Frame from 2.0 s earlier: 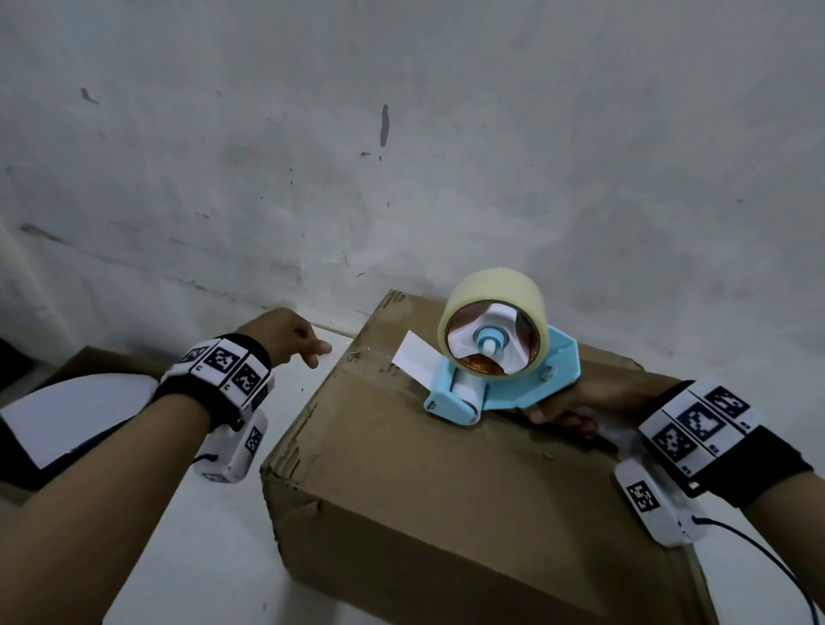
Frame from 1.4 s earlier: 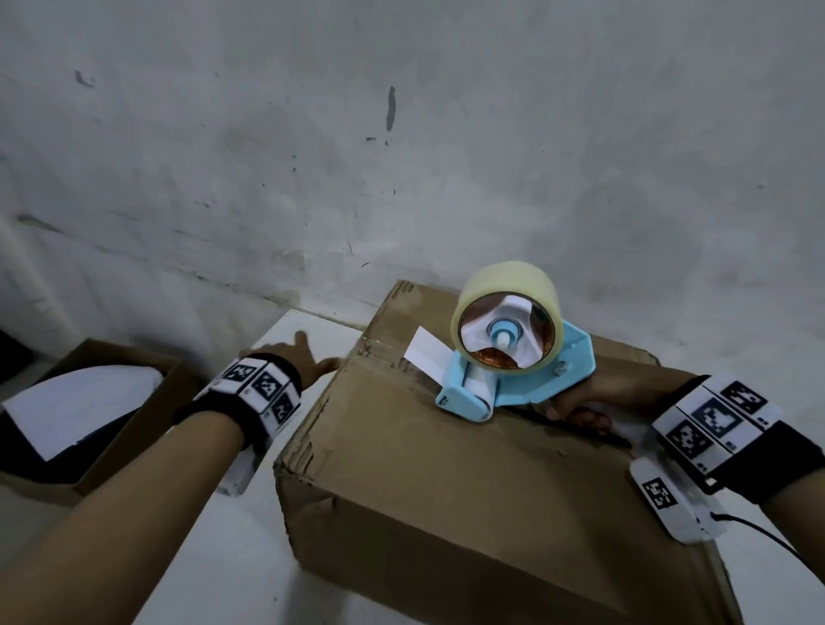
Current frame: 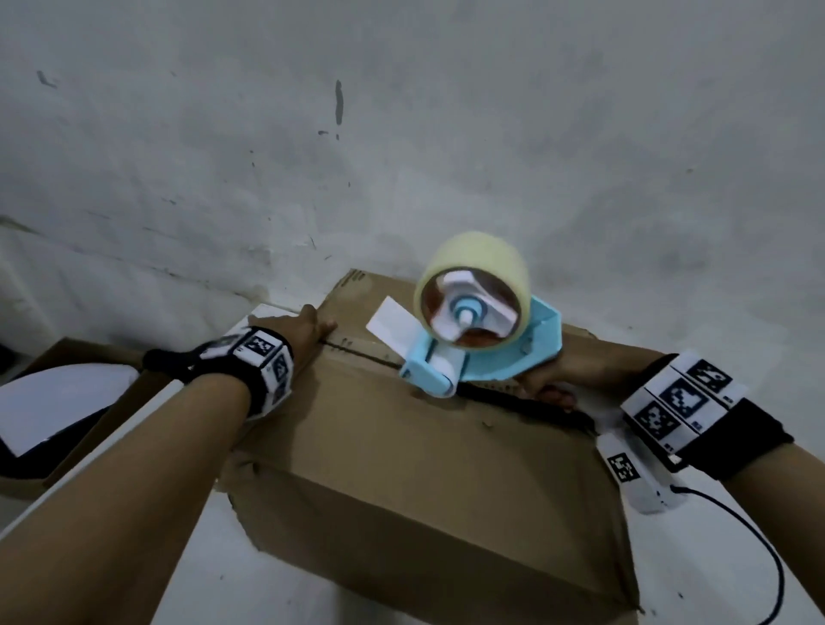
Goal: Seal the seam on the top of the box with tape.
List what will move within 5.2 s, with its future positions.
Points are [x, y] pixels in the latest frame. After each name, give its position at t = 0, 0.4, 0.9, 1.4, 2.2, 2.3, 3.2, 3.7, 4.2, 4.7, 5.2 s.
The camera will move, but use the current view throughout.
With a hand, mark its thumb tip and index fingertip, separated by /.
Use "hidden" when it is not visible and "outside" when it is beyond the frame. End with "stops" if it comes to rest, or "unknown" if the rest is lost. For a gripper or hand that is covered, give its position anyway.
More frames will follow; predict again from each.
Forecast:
blue and white tape dispenser with clear tape roll: [480, 341] [622, 393] [631, 398] [622, 397] [641, 391] [641, 393] [662, 387] [677, 362] [670, 386] [720, 392] [722, 436]
left hand: [331, 319]/[306, 324] [339, 324]/[309, 315] [434, 384]/[411, 358] [536, 435]/[492, 380] [648, 520]/[568, 417] [631, 497]/[551, 417] [599, 451]/[546, 387] [607, 450]/[559, 371] [618, 449]/[577, 383] [607, 442]/[560, 389] [627, 432]/[595, 393]
right hand: [521, 394]/[532, 385] [658, 449]/[678, 434] [643, 463]/[670, 444] [642, 455]/[668, 444] [640, 450]/[673, 445] [642, 451]/[677, 445] [673, 439]/[707, 442] [689, 414]/[725, 418] [686, 440]/[701, 440] [737, 450]/[775, 445] [730, 496]/[764, 495]

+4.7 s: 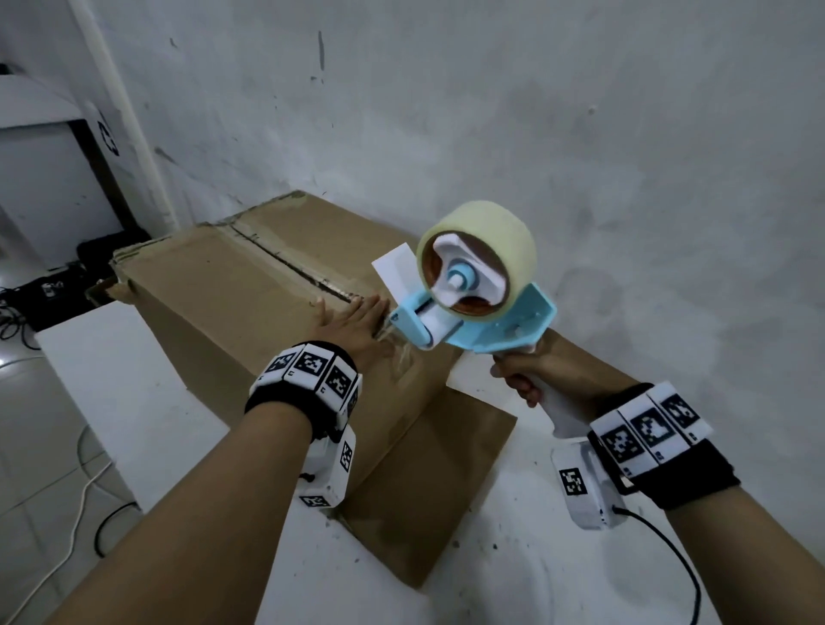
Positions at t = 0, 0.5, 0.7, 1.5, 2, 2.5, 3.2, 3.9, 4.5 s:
blue and white tape dispenser with clear tape roll: [476, 305] [480, 354] [494, 355] [487, 352] [490, 356] [481, 362] [516, 355] [501, 451] [485, 423]
left hand: [394, 342]/[384, 296] [401, 331]/[407, 303] [401, 328]/[402, 304] [399, 323]/[403, 299] [400, 322]/[402, 298] [400, 322]/[399, 305] [401, 326]/[406, 303] [398, 319]/[404, 297] [401, 348]/[404, 287]
right hand: [490, 370]/[505, 362] [474, 413]/[493, 414] [492, 415]/[510, 417] [468, 418]/[474, 416] [462, 416]/[474, 420] [458, 420]/[472, 426] [502, 423]/[519, 425] [484, 502]/[492, 511] [467, 471]/[481, 480]

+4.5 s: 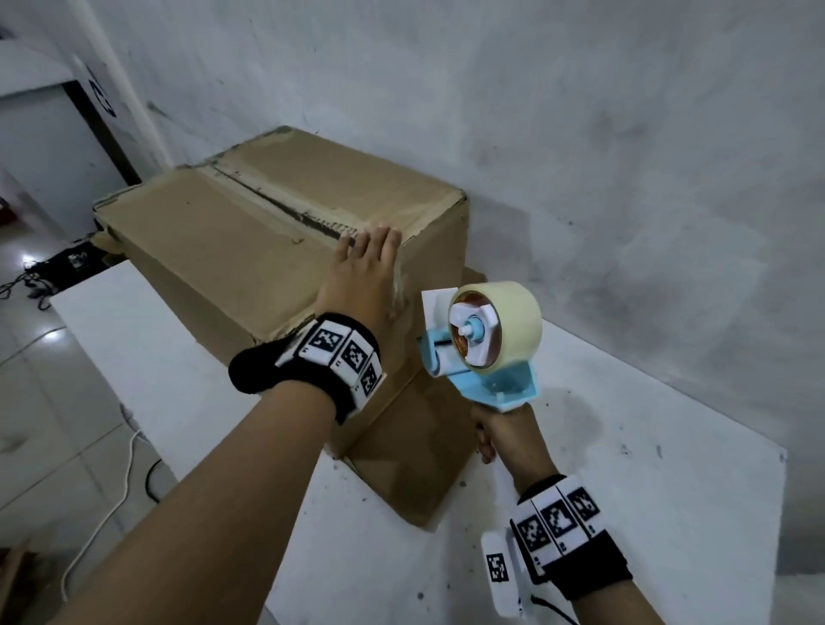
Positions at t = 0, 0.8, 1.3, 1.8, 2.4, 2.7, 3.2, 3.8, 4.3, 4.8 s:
blue and white tape dispenser with clear tape roll: [487, 363] [435, 188] [440, 187] [432, 184] [365, 114] [276, 69] [229, 76] [200, 93] [105, 158] outside
left hand: [393, 288]/[392, 221] [404, 252]/[412, 231] [350, 211]/[357, 201] [306, 235]/[311, 211] [254, 161]/[253, 191] [216, 185]/[240, 172] [195, 160]/[215, 168] [203, 127]/[238, 130] [157, 184]/[144, 192] [145, 210]/[149, 200]
right hand: [469, 413]/[482, 421] [388, 225]/[391, 201] [376, 209]/[394, 231] [374, 217]/[392, 199] [322, 157]/[347, 145] [247, 117]/[266, 104] [211, 128]/[219, 105] [172, 150]/[198, 142] [77, 253]/[110, 248] outside

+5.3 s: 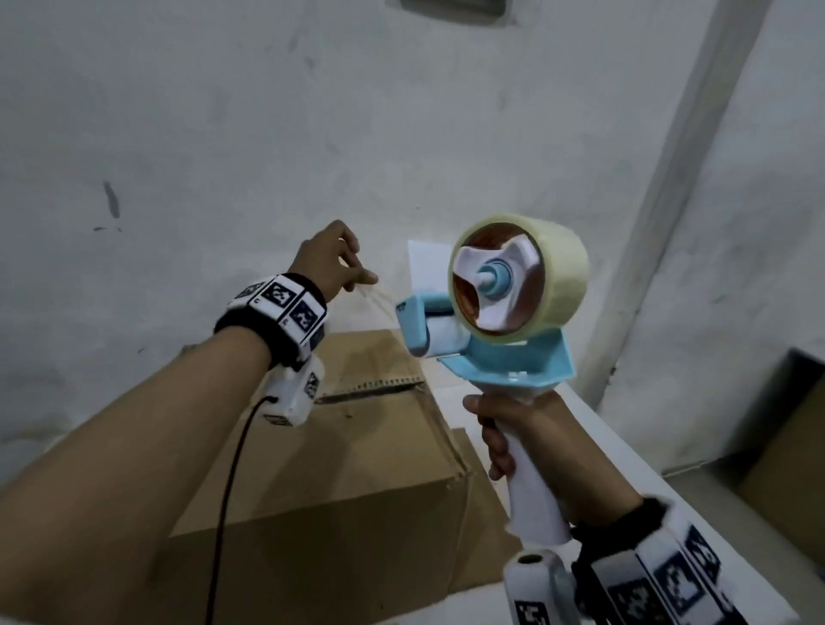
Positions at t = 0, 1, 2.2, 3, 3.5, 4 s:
blue and white tape dispenser with clear tape roll: [507, 335] [443, 331] [448, 333] [467, 370] [479, 395] [481, 394]
left hand: [375, 281]/[353, 256] [402, 328]/[403, 306] [405, 332]/[399, 335] unknown
right hand: [444, 411]/[479, 436] [429, 363]/[434, 379] [436, 367]/[442, 384] unknown

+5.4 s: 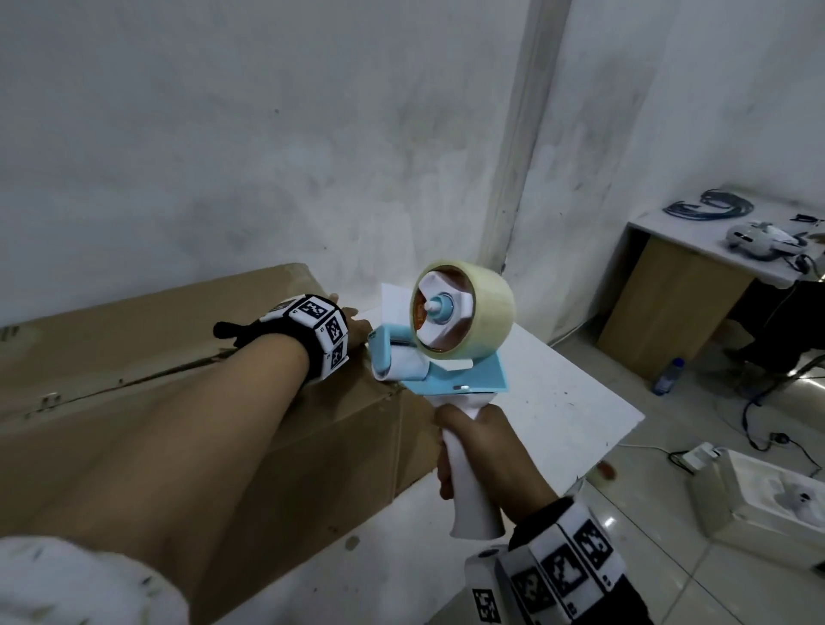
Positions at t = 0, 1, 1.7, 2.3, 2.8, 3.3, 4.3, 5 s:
blue and white tape dispenser with clear tape roll: [451, 357] [489, 438] [512, 456] [505, 432] [503, 455] [510, 443] [491, 441] [509, 490]
left hand: [351, 339]/[355, 325] [389, 343]/[386, 335] [413, 384]/[411, 364] [396, 380]/[396, 360] [408, 381]/[409, 364] [389, 384]/[392, 364] [398, 382]/[397, 368] [400, 407]/[393, 373]
right hand: [431, 410]/[436, 435] [477, 506]/[494, 540] [489, 516]/[516, 546] [476, 480]/[509, 522] [467, 483]/[485, 526] [483, 502]/[514, 516] [471, 517]/[502, 535] [507, 562]/[526, 577]

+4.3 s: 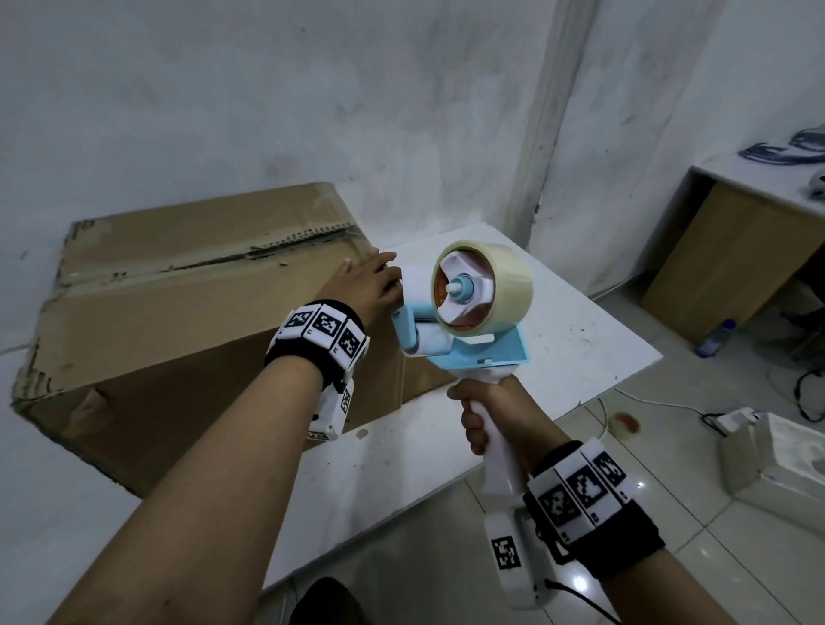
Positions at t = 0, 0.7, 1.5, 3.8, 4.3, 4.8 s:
blue and white tape dispenser with clear tape roll: [472, 330] [493, 385] [478, 349] hidden [477, 224] [452, 212]
left hand: [398, 284]/[401, 275] [400, 309]/[397, 281] [411, 298]/[398, 288] unknown
right hand: [449, 394]/[471, 404] [485, 444]/[496, 452] [455, 404]/[464, 416] unknown

